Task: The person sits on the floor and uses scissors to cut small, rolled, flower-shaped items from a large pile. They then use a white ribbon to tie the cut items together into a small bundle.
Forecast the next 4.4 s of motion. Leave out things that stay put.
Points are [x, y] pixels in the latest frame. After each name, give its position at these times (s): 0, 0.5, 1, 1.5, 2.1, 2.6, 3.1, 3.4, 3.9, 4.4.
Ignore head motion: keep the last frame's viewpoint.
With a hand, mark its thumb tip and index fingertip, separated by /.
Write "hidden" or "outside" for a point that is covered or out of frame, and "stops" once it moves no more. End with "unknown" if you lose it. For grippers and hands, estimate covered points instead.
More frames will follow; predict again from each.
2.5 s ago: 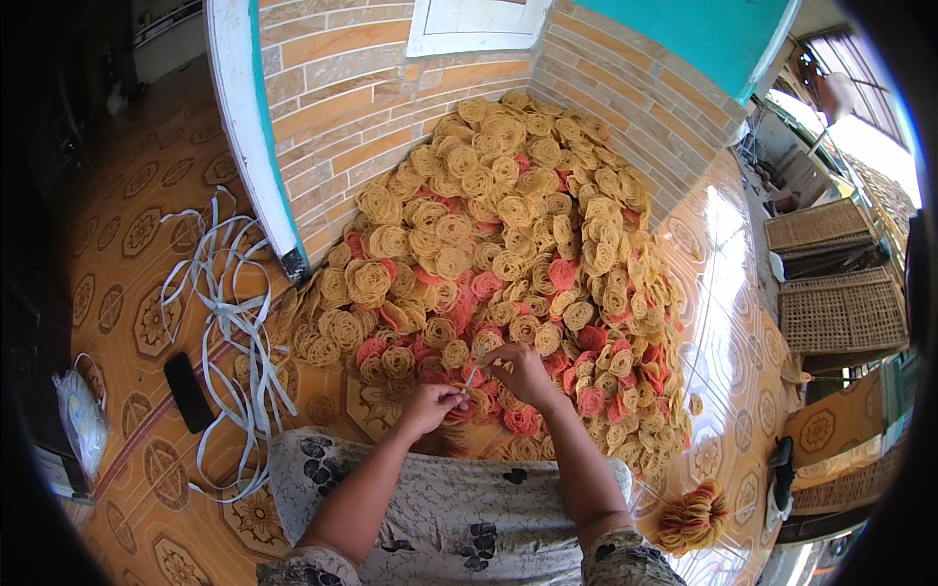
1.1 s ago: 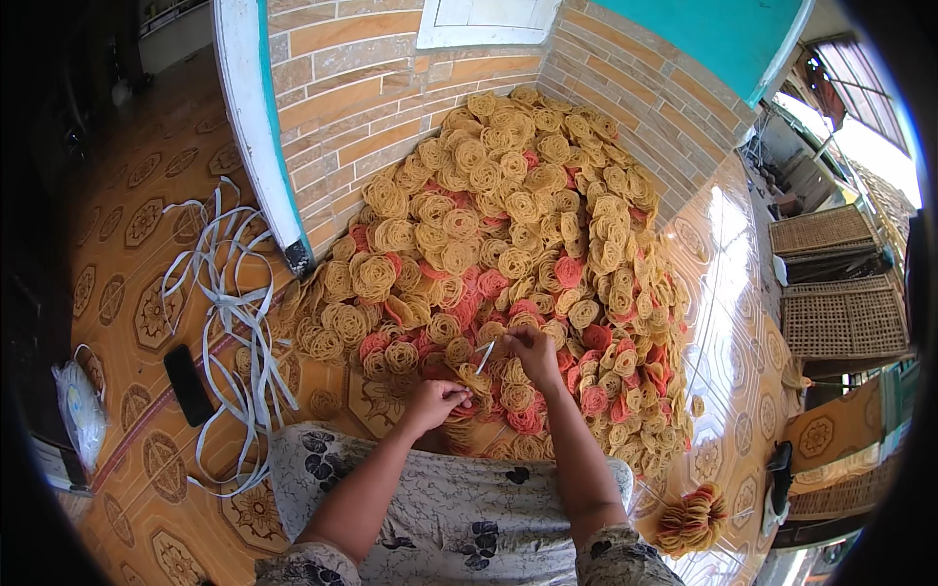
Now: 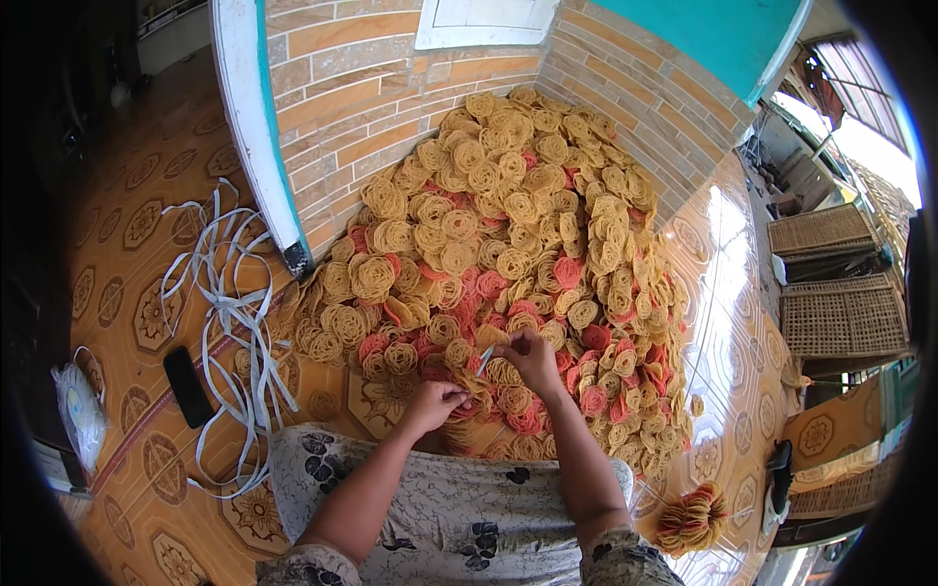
right hand: [500, 351]/[504, 344] [508, 342]/[519, 335] [513, 362]/[514, 352] [531, 351]/[534, 344] [527, 354]/[529, 344] [528, 355]/[528, 341] [532, 350]/[529, 342] [529, 353]/[530, 350] [513, 370]/[510, 366] [524, 335]/[525, 333]

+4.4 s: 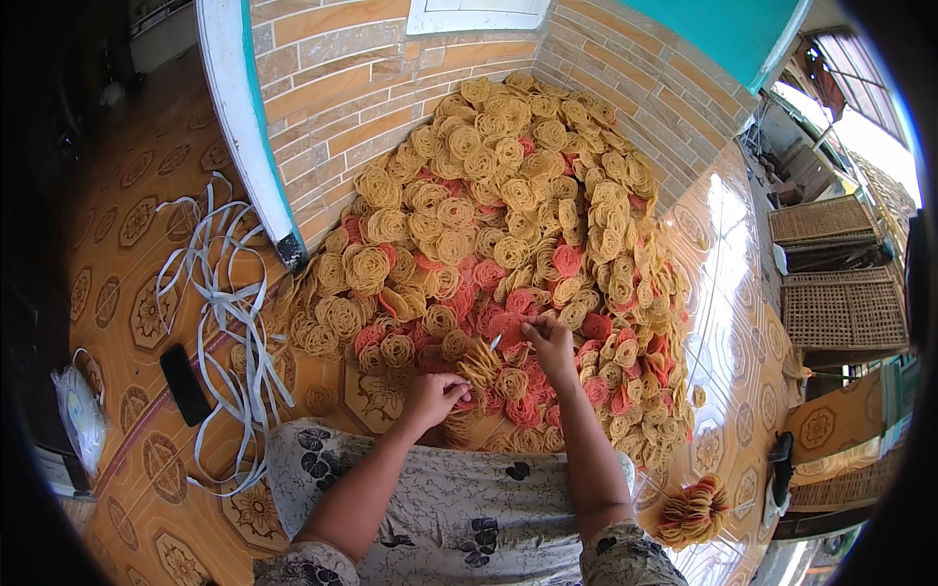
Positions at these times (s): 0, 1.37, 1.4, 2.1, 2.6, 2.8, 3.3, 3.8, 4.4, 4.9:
white ribbon strung with yellow and red crackers: [472, 382] [462, 374] [464, 374] [475, 382] [509, 390] [555, 354] [484, 406] [480, 454] [458, 410] [475, 418]
left hand: [468, 387]/[467, 387] [457, 380]/[455, 381] [457, 380]/[456, 381] [465, 384]/[463, 385] [338, 330]/[355, 326] [343, 328]/[357, 323] [422, 338]/[430, 331] [512, 431]/[513, 412] [469, 381]/[470, 384] [480, 402]/[483, 404]
right hand: [524, 325]/[524, 323] [493, 336]/[507, 320] [494, 337]/[509, 319] [494, 350]/[502, 340] [626, 365]/[639, 357] [705, 361]/[719, 362] [596, 370]/[604, 364] [557, 378]/[567, 376] [519, 381]/[527, 366] [535, 358]/[540, 360]

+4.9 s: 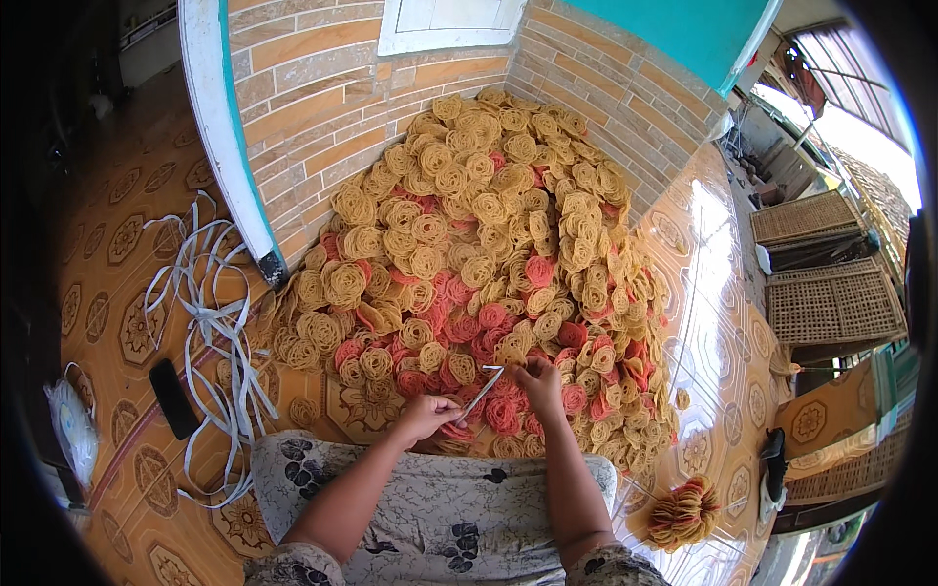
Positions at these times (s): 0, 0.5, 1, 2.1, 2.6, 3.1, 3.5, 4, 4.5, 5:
left hand: [460, 412]/[462, 414] [456, 409]/[461, 414] [452, 403]/[456, 406] [449, 400]/[447, 399] [451, 403]/[448, 401] [454, 404]/[452, 402] [457, 406]/[455, 403] [451, 397]/[449, 396] stops
right hand: [513, 367]/[518, 369] [509, 369]/[516, 370] [528, 345]/[532, 336] [508, 359]/[514, 353] [488, 373]/[489, 371] [529, 339]/[529, 337] [519, 347]/[516, 347] [503, 340]/[504, 334] [510, 327]/[512, 316] [513, 342]/[514, 339]

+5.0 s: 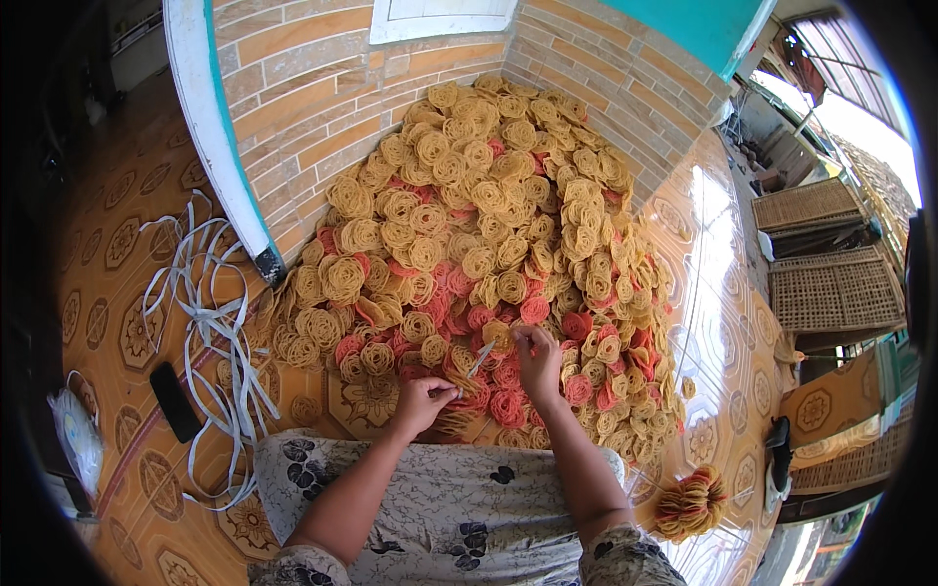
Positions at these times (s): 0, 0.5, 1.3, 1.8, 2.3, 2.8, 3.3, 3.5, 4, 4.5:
white ribbon strung with yellow and red crackers: [459, 407] [460, 404] [462, 402] [455, 395] [457, 392] [455, 390] [451, 383] [451, 382] [454, 382] [461, 387]
right hand: [516, 334]/[518, 330] [536, 334]/[538, 332] [514, 342]/[513, 337] [519, 307]/[521, 297] [490, 346]/[489, 339] [503, 328]/[506, 322] [486, 305]/[492, 292] [503, 311]/[506, 304] [504, 335]/[503, 330] [539, 333]/[543, 322]

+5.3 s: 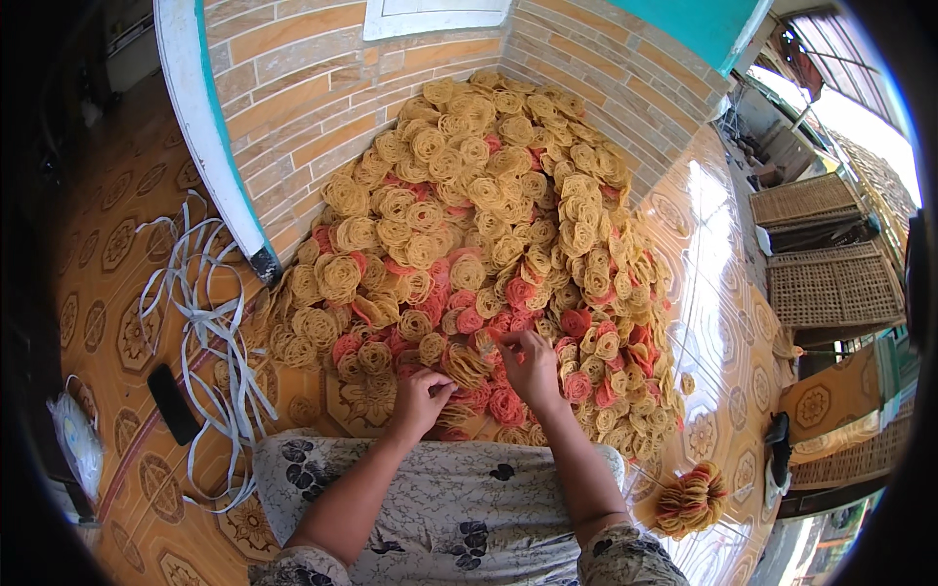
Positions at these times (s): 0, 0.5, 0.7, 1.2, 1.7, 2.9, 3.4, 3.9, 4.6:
white ribbon strung with yellow and red crackers: [462, 387] [464, 380] [464, 382] [466, 383] [476, 409] [442, 394] [445, 405] [454, 410] [466, 413]
red spiral cracker: hidden hidden [515, 331] [496, 352] hidden hidden hidden hidden hidden
left hand: [453, 386]/[448, 385] [454, 385]/[449, 383] [454, 386]/[449, 383] [454, 386]/[449, 383] [383, 356]/[380, 356] [308, 356]/[316, 355] [304, 361]/[311, 359] [315, 364]/[317, 360] [327, 349]/[331, 355]
right hand: [505, 347]/[509, 340] [566, 328]/[574, 317] [529, 331]/[531, 333] [514, 339]/[514, 341] [542, 378]/[550, 381] [586, 368]/[589, 376] [566, 378]/[568, 379] [599, 383]/[590, 374] [588, 379]/[578, 380]

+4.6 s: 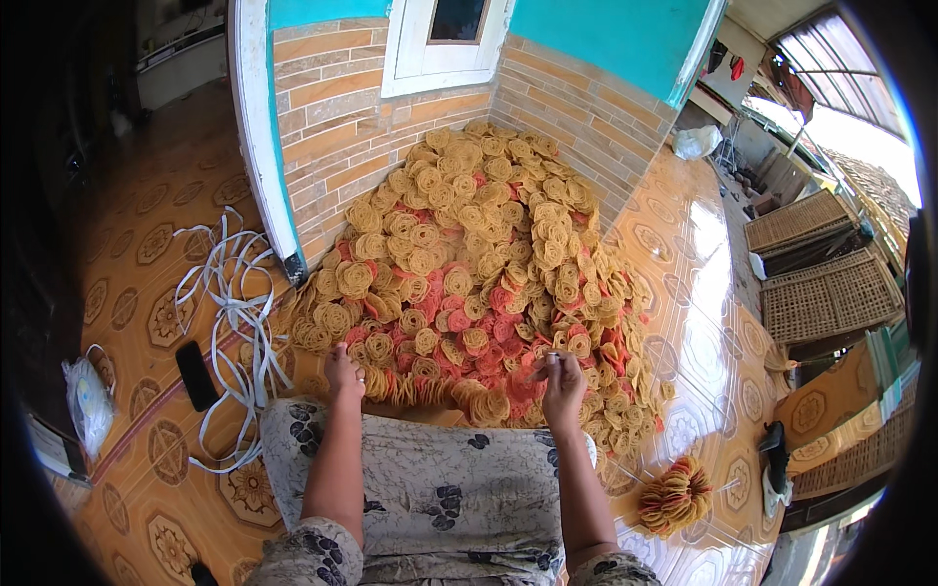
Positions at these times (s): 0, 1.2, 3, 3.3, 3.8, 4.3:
white ribbon strung with yellow and red crackers: [451, 393] [445, 406] [437, 404] [449, 394] [414, 349] [426, 391]
left hand: [340, 342]/[342, 348] [335, 347]/[340, 350] [317, 342]/[319, 354] [364, 297]/[367, 306] [334, 199]/[334, 210] [281, 311]/[281, 320]
right hand: [550, 357]/[543, 360] [531, 389]/[532, 381] [532, 391]/[541, 398] [530, 387]/[529, 393] [480, 383]/[480, 383] [523, 402]/[524, 406]

